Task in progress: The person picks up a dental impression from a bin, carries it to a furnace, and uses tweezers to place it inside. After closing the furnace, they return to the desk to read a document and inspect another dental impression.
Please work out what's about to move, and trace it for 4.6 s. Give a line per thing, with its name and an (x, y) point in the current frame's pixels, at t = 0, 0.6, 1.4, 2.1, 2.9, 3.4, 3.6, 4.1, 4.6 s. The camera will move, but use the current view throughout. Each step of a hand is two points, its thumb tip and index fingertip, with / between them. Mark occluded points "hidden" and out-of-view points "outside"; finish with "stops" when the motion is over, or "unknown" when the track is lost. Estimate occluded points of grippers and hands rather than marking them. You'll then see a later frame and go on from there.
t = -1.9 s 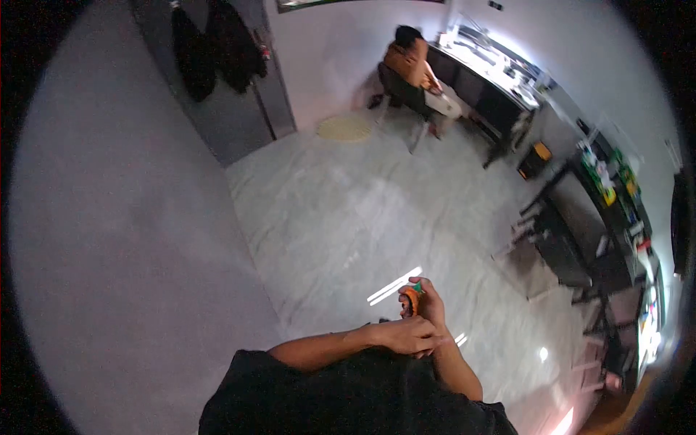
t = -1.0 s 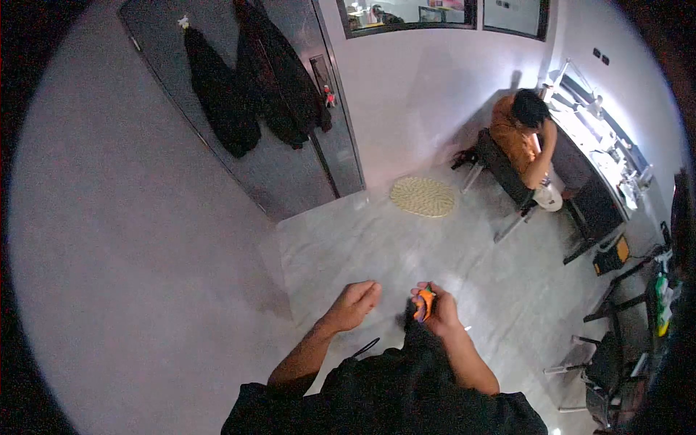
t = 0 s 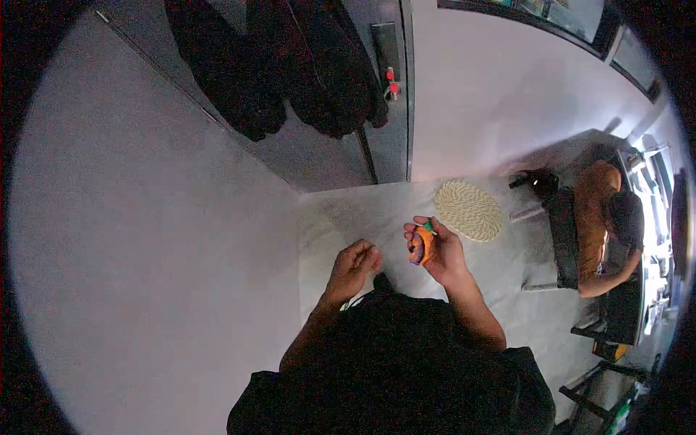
orange and purple dental impression tray: (421, 244) (425, 303) outside outside outside outside outside outside outside
left hand: (375, 249)/(375, 260) (309, 415)/(270, 411) unknown
right hand: (435, 219)/(418, 220) (427, 276)/(416, 286) (449, 426)/(440, 431) outside outside outside outside outside outside

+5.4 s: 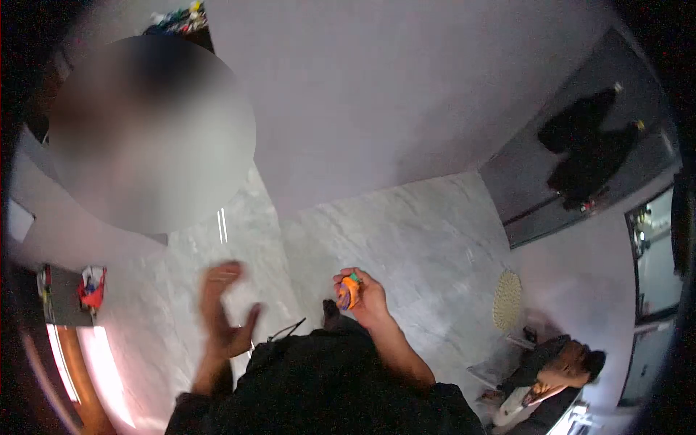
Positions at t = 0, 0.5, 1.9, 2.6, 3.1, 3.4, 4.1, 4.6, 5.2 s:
orange and purple dental impression tray: (348, 291) (311, 244) (223, 95) (249, 57) (287, 15) (291, 14) (315, 5) (334, 10) (331, 6)
left hand: (257, 307)/(239, 279) (85, 272)/(50, 255) (155, 14)/(168, 11) outside outside outside outside outside outside
right hand: (356, 270)/(343, 273) (313, 227)/(303, 234) (231, 84)/(225, 88) (257, 53)/(254, 53) (292, 11)/(289, 13) (298, 12)/(294, 13) (320, 3)/(317, 3) (337, 9)/(337, 10) (334, 5)/(336, 6)

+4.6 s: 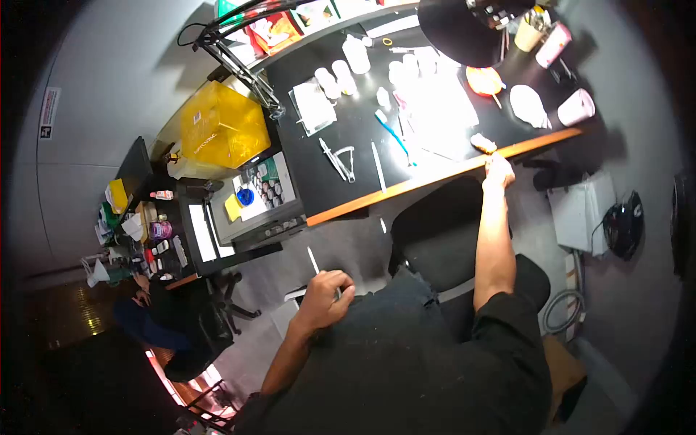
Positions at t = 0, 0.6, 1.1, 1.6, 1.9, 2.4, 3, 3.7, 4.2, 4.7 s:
left hand: (354, 288)/(348, 289) (336, 300)/(332, 303) (338, 387)/(339, 385) outside outside outside outside (194, 424)/(197, 424) (199, 417)/(205, 418) (206, 420)/(210, 421)
right hand: (496, 152)/(493, 153) (490, 145)/(494, 146) (346, 300)/(345, 296) (346, 420)/(347, 418) (329, 433)/(331, 431) outside outside (184, 414)/(185, 412) stops

